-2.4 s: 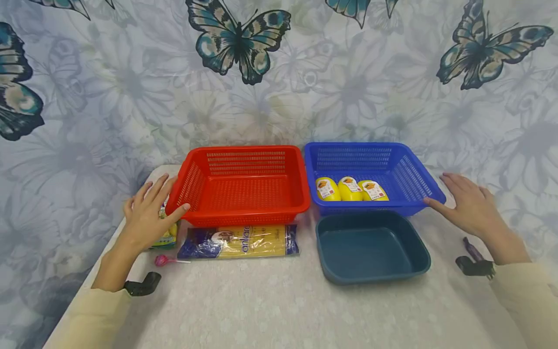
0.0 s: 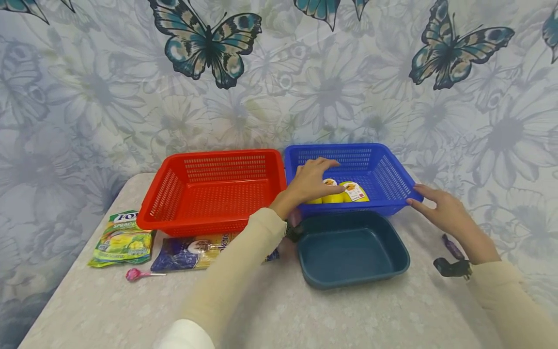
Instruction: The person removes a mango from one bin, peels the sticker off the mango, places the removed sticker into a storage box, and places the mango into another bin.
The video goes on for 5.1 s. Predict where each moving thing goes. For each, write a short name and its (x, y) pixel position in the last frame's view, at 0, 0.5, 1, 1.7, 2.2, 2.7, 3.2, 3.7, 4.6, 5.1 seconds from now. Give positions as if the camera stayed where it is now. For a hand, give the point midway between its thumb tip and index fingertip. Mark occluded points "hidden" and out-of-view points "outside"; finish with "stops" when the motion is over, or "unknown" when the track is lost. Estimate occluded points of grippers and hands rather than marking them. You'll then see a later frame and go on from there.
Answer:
yellow mango: (352, 194) (352, 194) (352, 194) (357, 193) (357, 187) (359, 176) (353, 183) (334, 199) (296, 229) (281, 245)
white printed fruit sticker: (354, 192) (354, 192) (354, 192) (358, 191) (359, 181) (357, 170) (350, 177) (332, 193) (291, 226) (275, 243)
left hand: (335, 176) (344, 182) (347, 187) (350, 189) (353, 181) (354, 170) (349, 177) (332, 194) (295, 226) (280, 244)

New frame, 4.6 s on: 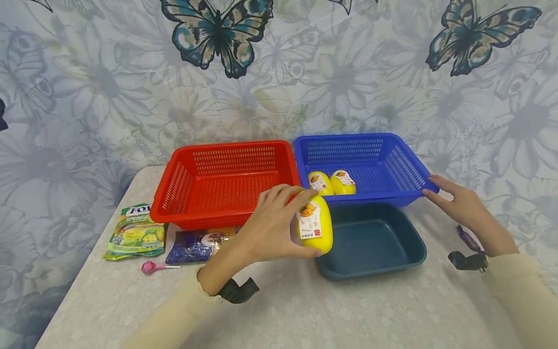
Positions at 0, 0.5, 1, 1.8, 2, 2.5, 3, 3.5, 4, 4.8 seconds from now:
yellow mango: (313, 223) (298, 239) (289, 256) (281, 279) stops
white printed fruit sticker: (309, 220) (292, 238) (283, 254) (277, 277) stops
left hand: (312, 220) (297, 239) (286, 254) (278, 276) stops
right hand: (419, 184) (418, 185) (419, 185) (419, 185) (419, 185) (411, 183) (362, 208) (313, 238) (286, 259) (282, 267)

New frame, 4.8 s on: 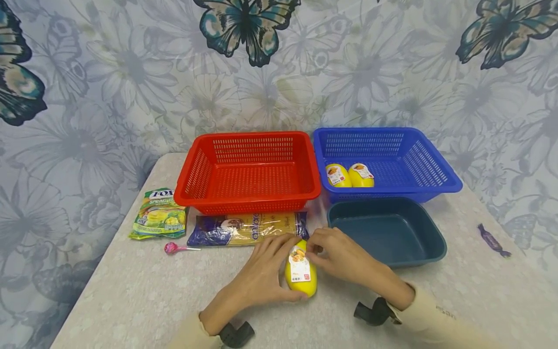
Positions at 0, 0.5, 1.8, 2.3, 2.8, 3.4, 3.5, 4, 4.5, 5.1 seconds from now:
white printed fruit sticker: (300, 266) (305, 258) (387, 231) (400, 235) (403, 227) (411, 238) (411, 238) (411, 238) (411, 238) hidden
right hand: (301, 256) (308, 251) (387, 228) (397, 232) (398, 229) (380, 232) (373, 234) (346, 242) (329, 224) (318, 205)

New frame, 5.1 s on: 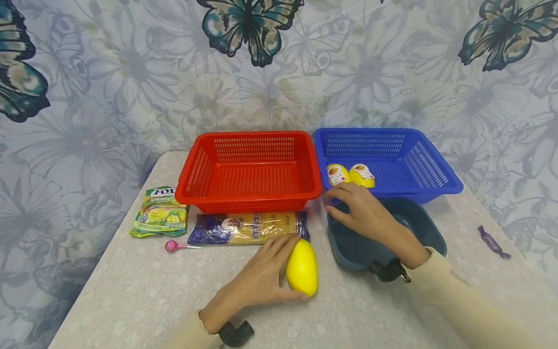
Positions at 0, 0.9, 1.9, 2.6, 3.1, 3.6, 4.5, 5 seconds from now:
yellow mango: (302, 269) (302, 269) (287, 236) (282, 174) (283, 154) (283, 150) (288, 159) (289, 168)
left hand: (296, 264) (296, 265) (280, 232) (276, 172) (277, 151) (280, 147) (283, 157) (283, 165)
right hand: (318, 205) (305, 195) stops

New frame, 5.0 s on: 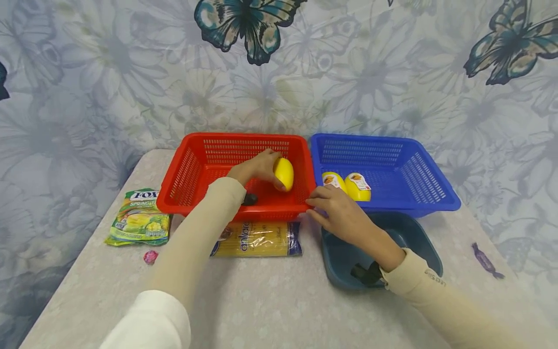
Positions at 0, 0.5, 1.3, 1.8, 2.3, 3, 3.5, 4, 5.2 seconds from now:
left hand: (277, 170) (281, 167) (260, 152) (231, 165) (195, 179) (166, 199) (161, 205) stops
right hand: (300, 209) (300, 209) (300, 209) (299, 209) (299, 209) (299, 210) (299, 209) (324, 205) (396, 196)

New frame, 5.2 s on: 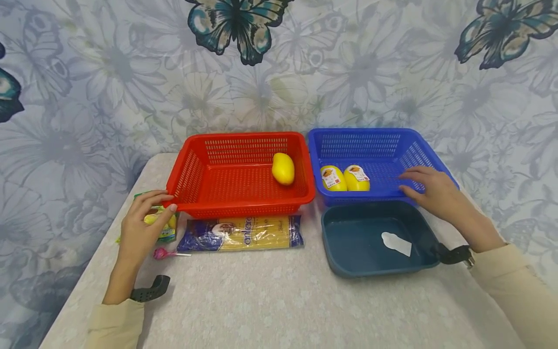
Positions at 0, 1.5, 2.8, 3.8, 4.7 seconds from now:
left hand: (167, 204) (168, 192) (324, 159) (356, 166) (349, 178)
right hand: (393, 185) (443, 190) stops

